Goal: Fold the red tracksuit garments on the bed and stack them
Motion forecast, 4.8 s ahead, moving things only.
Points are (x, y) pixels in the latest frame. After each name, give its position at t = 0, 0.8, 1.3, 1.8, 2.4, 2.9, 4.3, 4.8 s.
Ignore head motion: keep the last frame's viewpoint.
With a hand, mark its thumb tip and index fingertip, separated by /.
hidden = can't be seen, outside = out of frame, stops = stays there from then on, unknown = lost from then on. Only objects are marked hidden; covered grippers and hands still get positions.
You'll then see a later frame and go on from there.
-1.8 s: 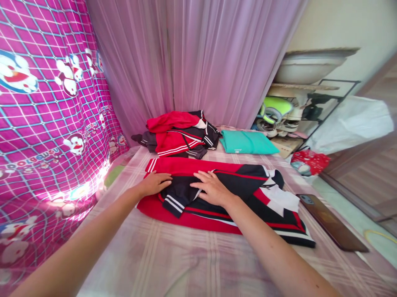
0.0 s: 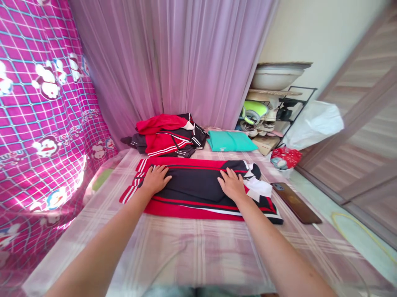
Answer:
left hand: (171, 176)/(170, 169) (134, 188)/(132, 189) (134, 188)/(129, 193) (135, 188)/(129, 193) (136, 187)/(128, 196) (135, 190)/(127, 195) (131, 189)/(128, 195) (131, 194)/(131, 198)
right hand: (219, 178)/(221, 171) (229, 195)/(225, 193) (231, 200)/(226, 195) (231, 200)/(226, 195) (231, 200)/(226, 194) (232, 201)/(226, 195) (209, 172)/(203, 170) (150, 158)/(149, 160)

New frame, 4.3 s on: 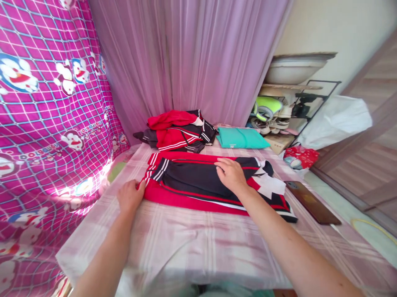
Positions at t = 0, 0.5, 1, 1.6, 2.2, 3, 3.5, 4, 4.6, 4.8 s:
red and black tracksuit jacket: (211, 182) (205, 178) (200, 179) (207, 177) (231, 178) (233, 182) (230, 183) stops
left hand: (144, 180)/(141, 185) (144, 185)/(143, 188) (148, 185)/(144, 187) (155, 175)/(148, 177) (209, 178)/(203, 171) (226, 185)/(222, 184) (207, 191)/(205, 179) (208, 193)/(207, 181) (214, 190)/(211, 176) (213, 187)/(211, 176)
right hand: (219, 166)/(213, 164) (161, 152)/(160, 154) (157, 160)/(156, 156) (168, 157)/(163, 154) (209, 154)/(205, 151) (217, 158)/(211, 150) (206, 157)/(200, 152) (192, 159)/(190, 155) (214, 161)/(211, 157) (229, 164)/(226, 159)

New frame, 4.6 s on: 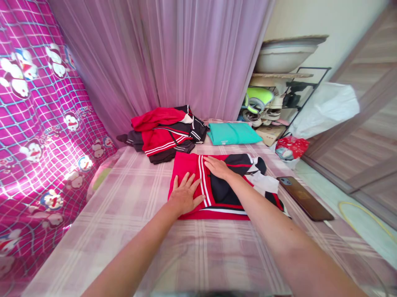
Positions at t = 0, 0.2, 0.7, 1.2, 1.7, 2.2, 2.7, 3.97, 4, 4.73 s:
red and black tracksuit jacket: (220, 188) (221, 188) (223, 189) (220, 187) (215, 191) (216, 191) (215, 191) (218, 190) (217, 189) (231, 180)
left hand: (205, 196)/(201, 180) (204, 193)/(202, 180) (175, 176)/(172, 169) (176, 180)/(172, 176) (170, 184)/(163, 177) (159, 186)/(167, 176) (164, 180)/(175, 176) (160, 176)/(174, 167) (160, 175)/(173, 166) (211, 141)/(211, 139)
right hand: (204, 162)/(202, 158) (220, 165)/(217, 159) (219, 184)/(214, 179) (247, 179)/(242, 174) (262, 181)/(263, 172) (214, 191)/(206, 189) (180, 209)/(178, 208) (176, 210)/(171, 207) (177, 210)/(171, 206) (255, 182)/(245, 177)

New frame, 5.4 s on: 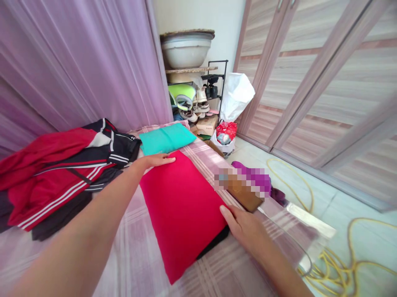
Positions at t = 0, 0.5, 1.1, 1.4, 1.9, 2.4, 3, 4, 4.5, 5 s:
red and black tracksuit jacket: (183, 210) (168, 211) (164, 220) (162, 217) (162, 213) (161, 211) (161, 215) (160, 214) (159, 215) (162, 214)
right hand: (221, 208)/(222, 214) (199, 191)/(202, 191) (159, 196)/(164, 184) (177, 192)/(179, 182) (201, 196)/(207, 195) (192, 185)/(196, 186) (153, 193)/(156, 181) (174, 217)/(171, 199) (201, 201)/(194, 196) (206, 201)/(206, 193)

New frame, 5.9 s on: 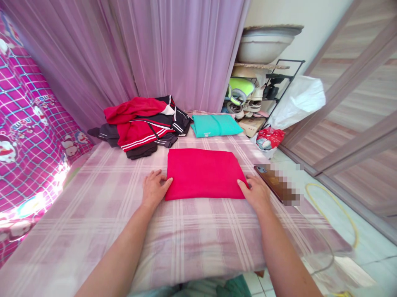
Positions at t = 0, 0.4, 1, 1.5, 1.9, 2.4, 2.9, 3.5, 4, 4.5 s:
red and black tracksuit jacket: (205, 173) (204, 174) (206, 175) (205, 173) (205, 158) (217, 100) (213, 122) stops
left hand: (171, 179)/(168, 181) (172, 179)/(168, 182) (172, 182)/(169, 181) (172, 173)/(172, 176) (183, 148)/(179, 150) (197, 103)/(196, 103) (196, 127)/(195, 128) (200, 127)/(197, 128) (192, 133)/(189, 133) (182, 131)/(181, 134)
right hand: (238, 181)/(241, 184) (239, 180)/(242, 183) (239, 182)/(244, 188) (238, 176)/(236, 180) (237, 151)/(237, 155) (242, 100)/(245, 102) (236, 124)/(239, 127) (240, 122)/(242, 121) (224, 117)/(229, 111) (203, 113)/(206, 110)

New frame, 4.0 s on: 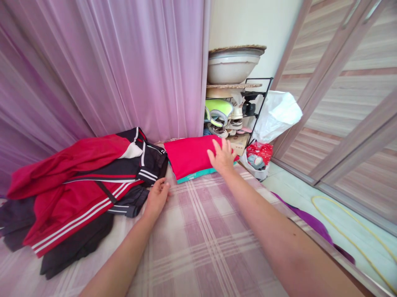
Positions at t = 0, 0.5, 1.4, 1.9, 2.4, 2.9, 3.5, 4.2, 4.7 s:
left hand: (170, 181)/(167, 179) (153, 188)/(154, 186) (155, 188)/(156, 187) (163, 197)/(166, 197) (106, 292)/(119, 276) outside/(90, 282) (84, 263)/(96, 253) (80, 168)/(80, 162) (76, 174)/(82, 172)
right hand: (210, 151)/(214, 141) (183, 148)/(186, 142) (200, 152)/(197, 150) (197, 203)/(195, 212) (204, 232)/(202, 240) (205, 233)/(202, 220) (201, 220)/(201, 209) stops

